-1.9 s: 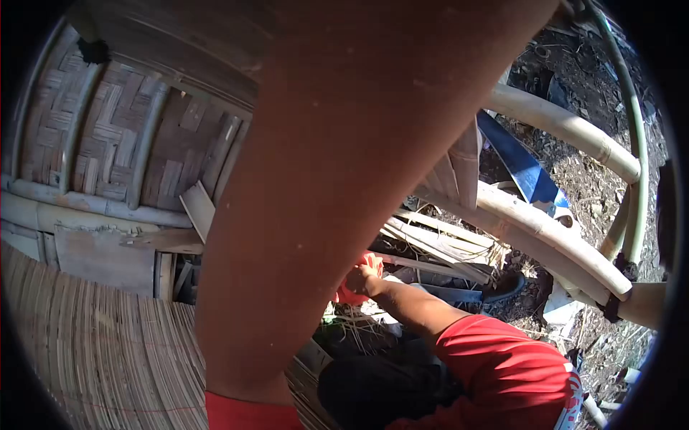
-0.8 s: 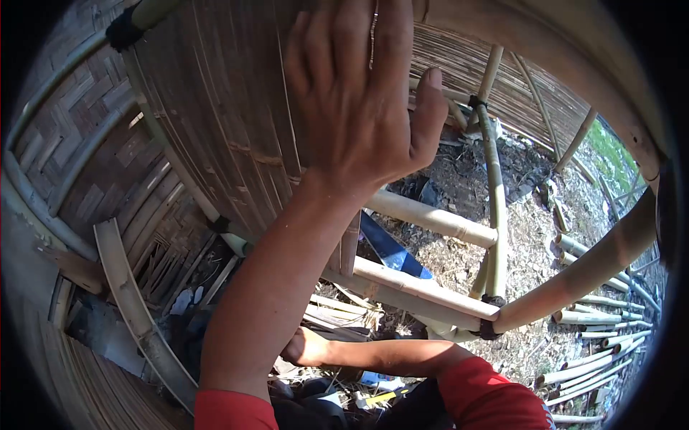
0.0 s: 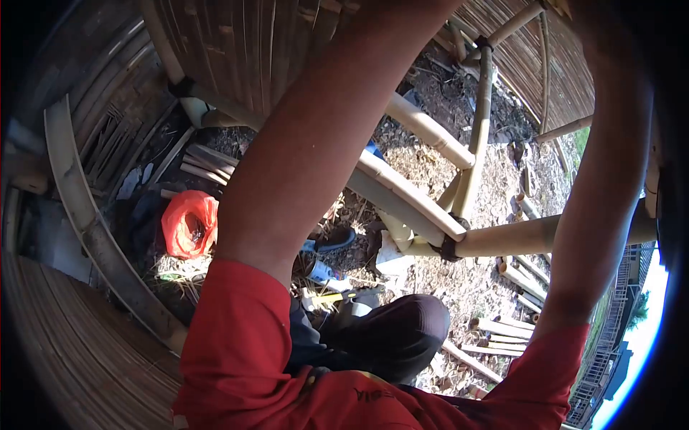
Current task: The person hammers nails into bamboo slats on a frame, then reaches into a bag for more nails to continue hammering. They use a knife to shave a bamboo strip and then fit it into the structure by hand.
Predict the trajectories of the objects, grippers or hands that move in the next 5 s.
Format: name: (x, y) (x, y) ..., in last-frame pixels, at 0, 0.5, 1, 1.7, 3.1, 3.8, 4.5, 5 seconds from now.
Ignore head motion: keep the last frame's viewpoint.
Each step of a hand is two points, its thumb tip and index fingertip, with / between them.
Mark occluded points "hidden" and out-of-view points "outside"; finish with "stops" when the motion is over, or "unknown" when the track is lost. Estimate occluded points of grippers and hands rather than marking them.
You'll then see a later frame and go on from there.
claw hammer with yellow and black handle: (334, 298) (334, 298) (332, 298) (554, 220) hidden hidden hidden hidden

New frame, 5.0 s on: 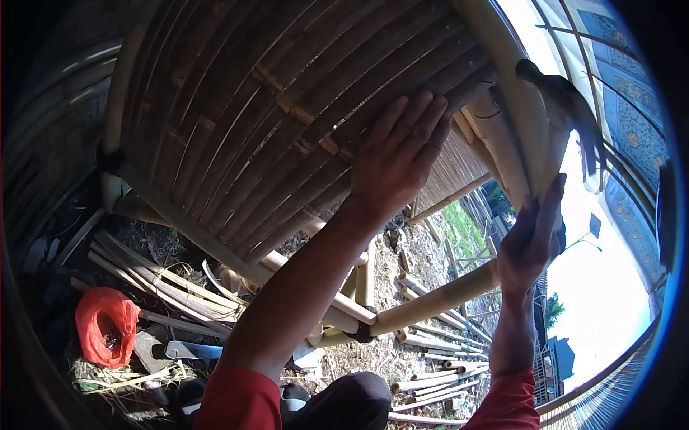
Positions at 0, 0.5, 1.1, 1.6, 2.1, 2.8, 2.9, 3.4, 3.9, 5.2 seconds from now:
claw hammer with yellow and black handle: (556, 150) (532, 139) (525, 136) (515, 138) (514, 132) (398, 341) (400, 339) (294, 317) (273, 308) (284, 357)
left hand: (429, 142)/(444, 119) (430, 140)/(446, 118) (432, 144)/(446, 122) (429, 142)/(446, 119) (430, 145)/(446, 123) (256, 268)/(243, 274) (252, 265)/(239, 273) (241, 257)/(203, 228) (235, 215)/(201, 187) (105, 335)/(103, 333)
right hand: (536, 200)/(563, 171) (519, 195)/(539, 163) (521, 202)/(545, 170) (502, 189)/(523, 157) (504, 184)/(532, 154) (381, 335)/(381, 329) (378, 335)/(378, 331) (317, 323)/(323, 318) (293, 312)/(301, 302) (307, 356)/(312, 345)

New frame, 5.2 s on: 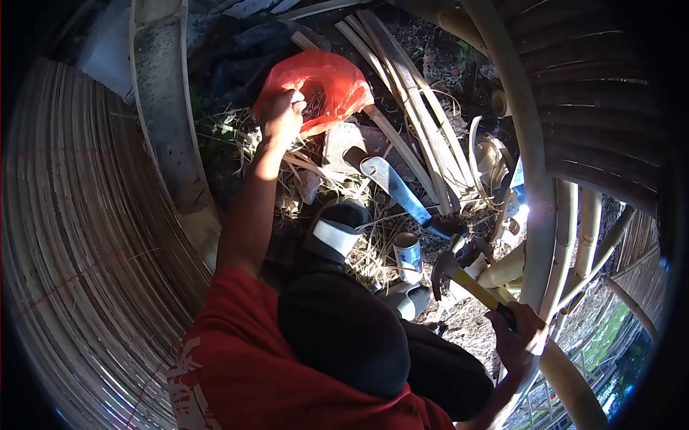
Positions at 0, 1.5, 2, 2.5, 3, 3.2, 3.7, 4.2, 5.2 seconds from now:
claw hammer with yellow and black handle: (474, 288) hidden (626, 173) (614, 196) (589, 211) (583, 205) (578, 208) (574, 199) (562, 229)
left hand: (300, 103)/(300, 100) (505, 102)/(491, 96) (547, 175)/(543, 165) (547, 181)/(541, 170) (550, 186)/(545, 180) (553, 185)/(547, 174) (555, 189)/(544, 180) (558, 207)/(521, 178) (553, 211)/(527, 186)

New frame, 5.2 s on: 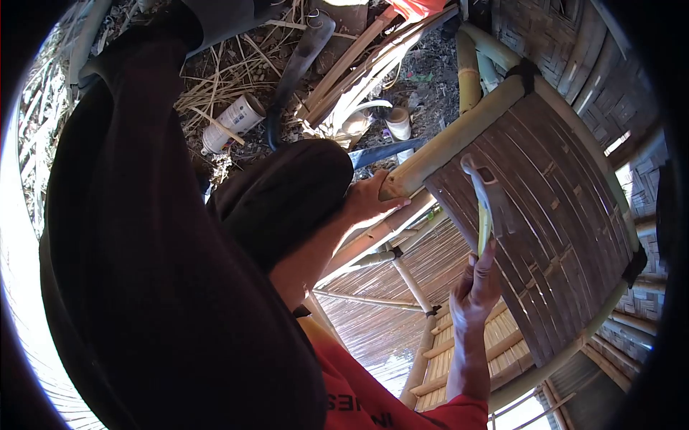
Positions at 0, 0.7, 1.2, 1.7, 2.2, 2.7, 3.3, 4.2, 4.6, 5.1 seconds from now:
claw hammer with yellow and black handle: (484, 218) (460, 237) (472, 233) (465, 203) (481, 197) (424, 230) (404, 221) (394, 222) stops
left hand: (406, 204)/(391, 173) (434, 205)/(437, 185) (437, 189)/(438, 185) (426, 186)/(399, 163) (424, 187)/(397, 167) (396, 148)/(386, 144) outside outside outside outside
right hand: (467, 256)/(491, 238) (446, 272)/(460, 251) (459, 268)/(474, 248) (470, 248)/(482, 218) (477, 248)/(487, 217) (400, 236)/(413, 247) (382, 218)/(395, 231) (370, 223)/(384, 228) stops

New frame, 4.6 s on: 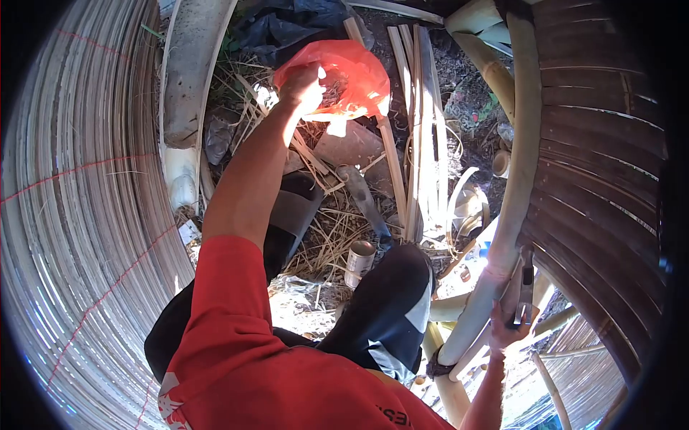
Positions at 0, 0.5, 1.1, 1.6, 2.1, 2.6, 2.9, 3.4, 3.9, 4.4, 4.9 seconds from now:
claw hammer with yellow and black handle: (524, 292) (523, 293) (520, 288) (558, 317) (570, 370) (529, 294) (523, 284) (511, 288) (509, 295) (527, 292) (534, 283)
left hand: (320, 80)/(321, 79) (312, 87)/(313, 83) (346, 115)/(346, 103) (502, 257)/(509, 245) (515, 253)/(517, 242) (517, 254)/(516, 246) (515, 256)/(517, 248) (511, 297)/(460, 246) (510, 316)/(483, 257) stops
right hand: (495, 304)/(516, 303) (496, 304)/(515, 303) (498, 301)/(516, 304) (533, 339)/(539, 328) (530, 396)/(545, 374) (549, 355)/(534, 322) (553, 346)/(526, 312) (550, 353)/(511, 319) (538, 350)/(501, 323) (543, 352)/(504, 330) (546, 343)/(516, 310)

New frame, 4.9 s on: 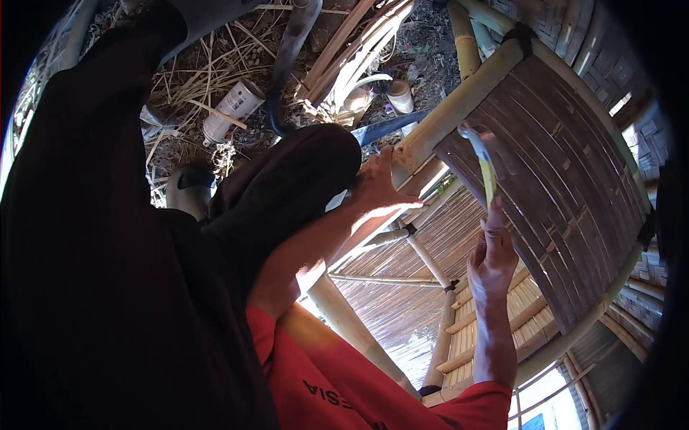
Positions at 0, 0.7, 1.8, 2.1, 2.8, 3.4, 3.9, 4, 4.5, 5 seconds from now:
claw hammer with yellow and black handle: (488, 176) (467, 176) (474, 180) (462, 183) (390, 185) (427, 124) (436, 119) (465, 106) (531, 263) (473, 302)
left hand: (416, 202)/(390, 145) (416, 200)/(389, 146) (416, 202)/(388, 149) (418, 202)/(387, 150) (421, 200)/(392, 143) (414, 181)/(402, 160) (394, 178)/(394, 161) (381, 173)/(374, 157) (445, 194)/(466, 153) (476, 222)/(522, 205)
right hand: (478, 226)/(483, 189) (474, 229)/(476, 194) (471, 231)/(484, 202) (471, 235)/(472, 199) (398, 213)/(425, 184) (434, 150)/(448, 154) (436, 152)/(444, 157) (457, 141)/(464, 149) (488, 262)/(491, 265) (445, 313)/(443, 313)

